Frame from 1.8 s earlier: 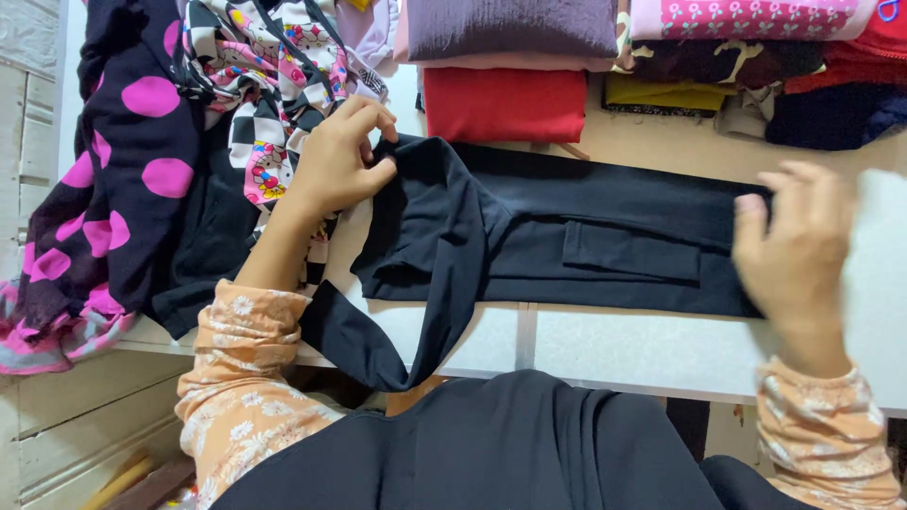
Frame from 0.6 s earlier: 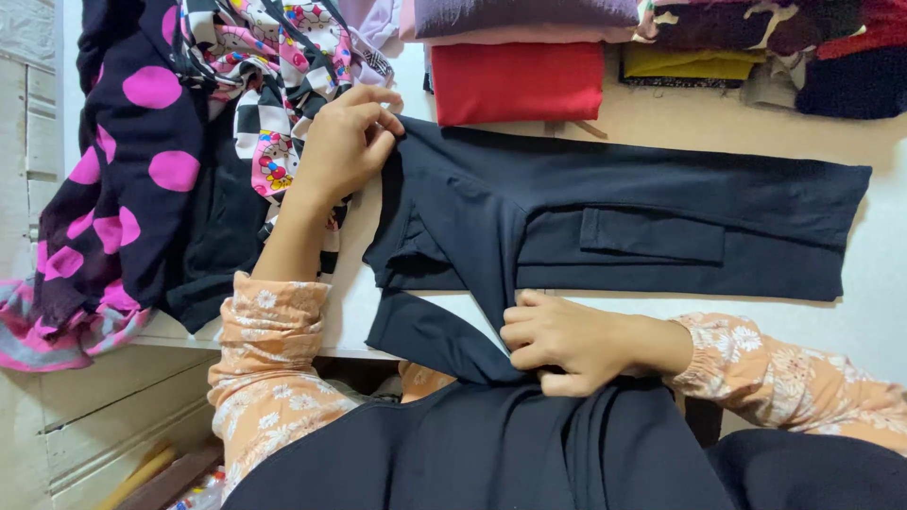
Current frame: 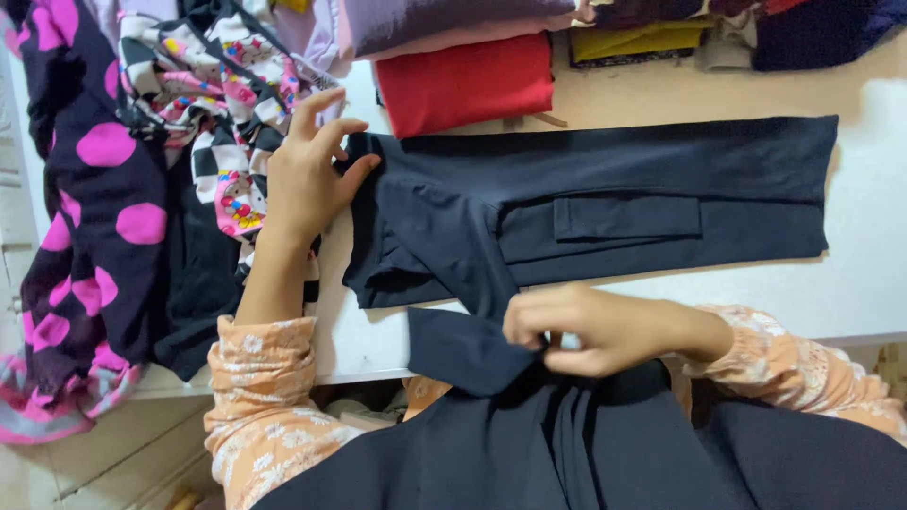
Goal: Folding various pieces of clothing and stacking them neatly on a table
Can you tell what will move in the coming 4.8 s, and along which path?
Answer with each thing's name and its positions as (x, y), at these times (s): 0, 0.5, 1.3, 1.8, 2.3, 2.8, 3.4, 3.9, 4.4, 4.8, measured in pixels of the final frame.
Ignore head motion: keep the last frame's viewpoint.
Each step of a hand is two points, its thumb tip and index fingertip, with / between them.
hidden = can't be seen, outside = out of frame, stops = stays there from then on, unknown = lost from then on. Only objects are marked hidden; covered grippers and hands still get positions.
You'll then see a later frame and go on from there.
left hand: (372, 159)/(363, 133) (381, 160)/(371, 144) (412, 188)/(405, 180) (410, 186)/(398, 183) (406, 191)/(395, 184) (398, 199)/(397, 199) (459, 235)/(456, 195) (485, 248)/(486, 200) (464, 245)/(459, 238) (464, 249)/(451, 241)
right hand: (547, 346)/(542, 352) (657, 306)/(670, 284) (669, 214)/(689, 173) (676, 247)/(696, 238) (702, 248)/(696, 237) (721, 262)/(732, 216) (741, 329)/(720, 334) (758, 364)/(720, 357) (811, 283)/(786, 263) (828, 230)/(834, 203)

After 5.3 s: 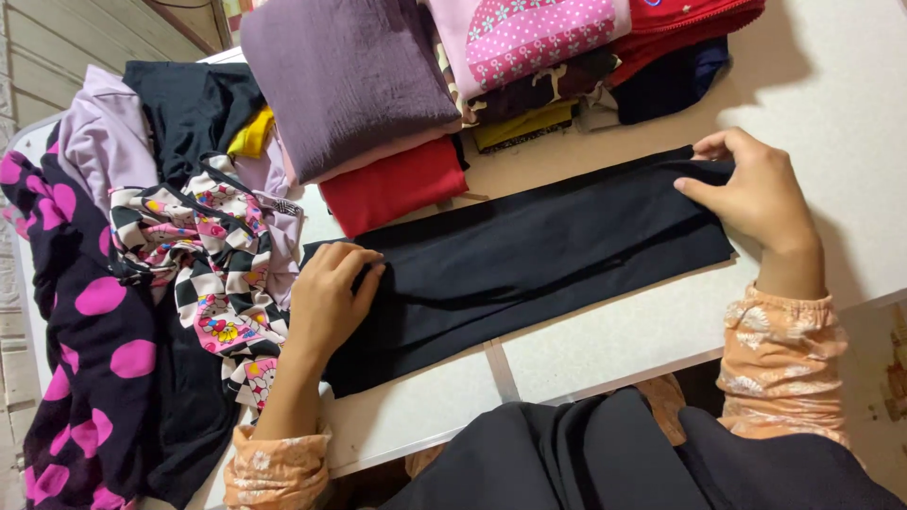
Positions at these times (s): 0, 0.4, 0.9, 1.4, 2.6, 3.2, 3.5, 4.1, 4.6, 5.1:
black long-sleeve shirt: (517, 262) (523, 264) (514, 265) (510, 269) (509, 272) (512, 271) (493, 277) (512, 260) (486, 274) (478, 278)
left hand: (380, 265)/(377, 259) (380, 277)/(371, 276) (372, 260)/(364, 257) (355, 252)/(349, 252) (349, 250)/(341, 245) (338, 255)/(325, 241) (323, 257)/(313, 243) (396, 308)/(417, 270) (429, 305)/(421, 249) (394, 282)/(353, 259)
right hand: (681, 183)/(696, 155) (719, 157)/(722, 149) (621, 215)/(632, 175) (544, 281)/(551, 218) (485, 306)/(479, 297) (608, 222)/(663, 209) (589, 241)/(637, 212) (567, 248)/(607, 186) (509, 291)/(510, 240) (500, 296)/(497, 241)

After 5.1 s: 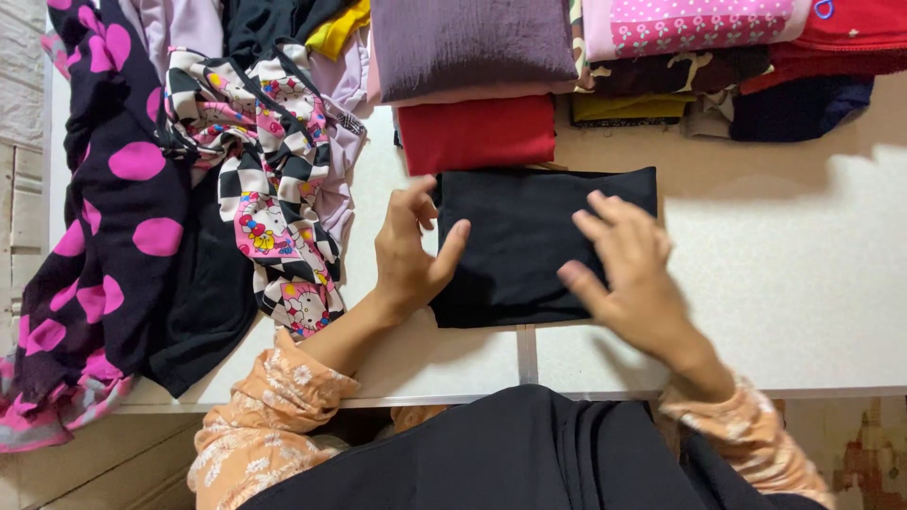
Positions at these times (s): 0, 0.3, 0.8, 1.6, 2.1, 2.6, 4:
black long-sleeve shirt: (546, 246) (550, 245) (552, 245) (566, 287) (622, 234) outside outside
left hand: (462, 222)/(431, 185) (520, 290)/(519, 211) (517, 294)/(512, 213) (533, 263)/(539, 255) (540, 176)/(565, 188) outside (512, 190)/(534, 138)
right hand: (566, 272)/(577, 216) (644, 172)/(649, 164) (627, 189)/(671, 167) (531, 440)/(519, 417) (861, 242)/(674, 225) outside outside

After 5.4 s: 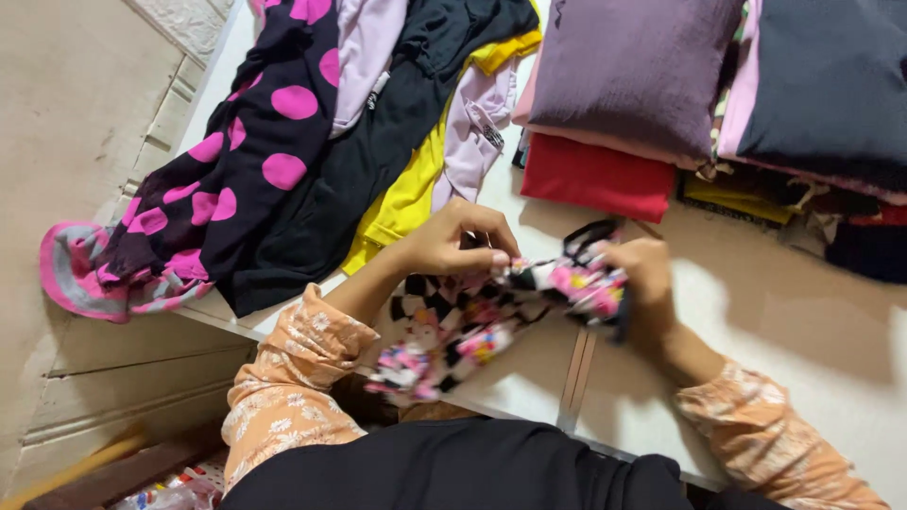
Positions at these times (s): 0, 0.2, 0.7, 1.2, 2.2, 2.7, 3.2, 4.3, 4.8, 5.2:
checkered Hello Kitty shirt: (496, 309) (595, 298) (629, 312) (642, 274) (635, 269) (671, 415) (709, 411) (707, 280) (681, 245) (650, 309)
left hand: (512, 263)/(519, 254) (523, 257)/(528, 229) (542, 243)/(538, 234) (551, 170)/(556, 146) (592, 163)/(624, 143) (710, 424)/(754, 396) (617, 429)/(660, 384) (504, 126)/(536, 99) (488, 124)/(511, 117) (433, 281)/(468, 286)
right hand: (577, 299)/(587, 248) (684, 287)/(717, 247) (766, 337)/(767, 332) (807, 263)/(810, 260) (725, 308)/(707, 298) (667, 380)/(667, 362) (674, 352)/(692, 349) (767, 371)/(826, 381) outside/(897, 257) outside/(898, 375)

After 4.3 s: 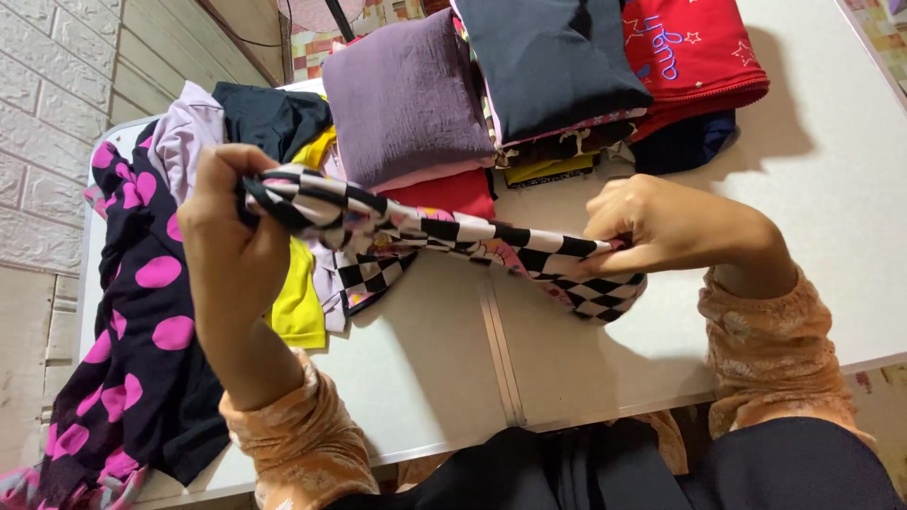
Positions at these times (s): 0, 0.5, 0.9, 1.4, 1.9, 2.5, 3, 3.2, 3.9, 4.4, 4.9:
checkered Hello Kitty shirt: (453, 241) (469, 221) (496, 279) (510, 312) (512, 314) (490, 307) (475, 287) (475, 288) (471, 280) (477, 274) (481, 288)
left hand: (264, 208)/(271, 179) (277, 209)/(291, 195) (291, 353)/(315, 342) (334, 254)/(335, 256) (393, 325)/(375, 310) (344, 299)/(344, 283) (328, 216)/(331, 206) (368, 231)/(362, 214) (371, 296)/(371, 296) (417, 443)/(420, 422) (409, 446)/(413, 428)
right hand: (581, 279)/(623, 263) (677, 156)/(646, 146) (753, 223)/(732, 224) (606, 202)/(627, 201) (607, 211)/(616, 188) (612, 201)/(630, 197) (583, 199)/(592, 178) (553, 241)/(561, 209) (589, 303)/(590, 278) (638, 312)/(641, 307) (680, 326)/(655, 320)

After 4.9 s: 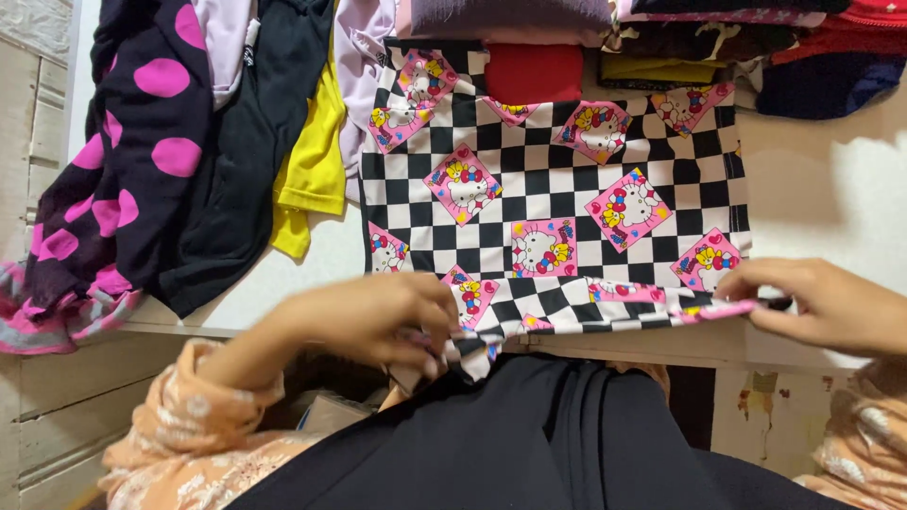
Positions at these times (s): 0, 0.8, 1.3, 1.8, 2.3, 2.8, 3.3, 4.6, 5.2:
checkered Hello Kitty shirt: (553, 215) (550, 190) (564, 196) (576, 204) (579, 226) (581, 226) (578, 226) (588, 223) (599, 225)
left hand: (435, 369)/(442, 351) (384, 197)/(373, 231) (406, 252)/(385, 210) (418, 256)/(409, 234) (429, 280)/(438, 205) (426, 108)/(388, 57) (400, 118)/(386, 106) (419, 157)/(391, 126) (419, 192)/(428, 178)
right hand: (753, 313)/(725, 297) (712, 257)/(723, 230) (716, 269)/(731, 210) (728, 282)/(742, 214) (718, 314)/(747, 254) (737, 148)/(744, 111) (745, 162)/(767, 150) (677, 211)/(711, 159) (677, 211)/(712, 157)

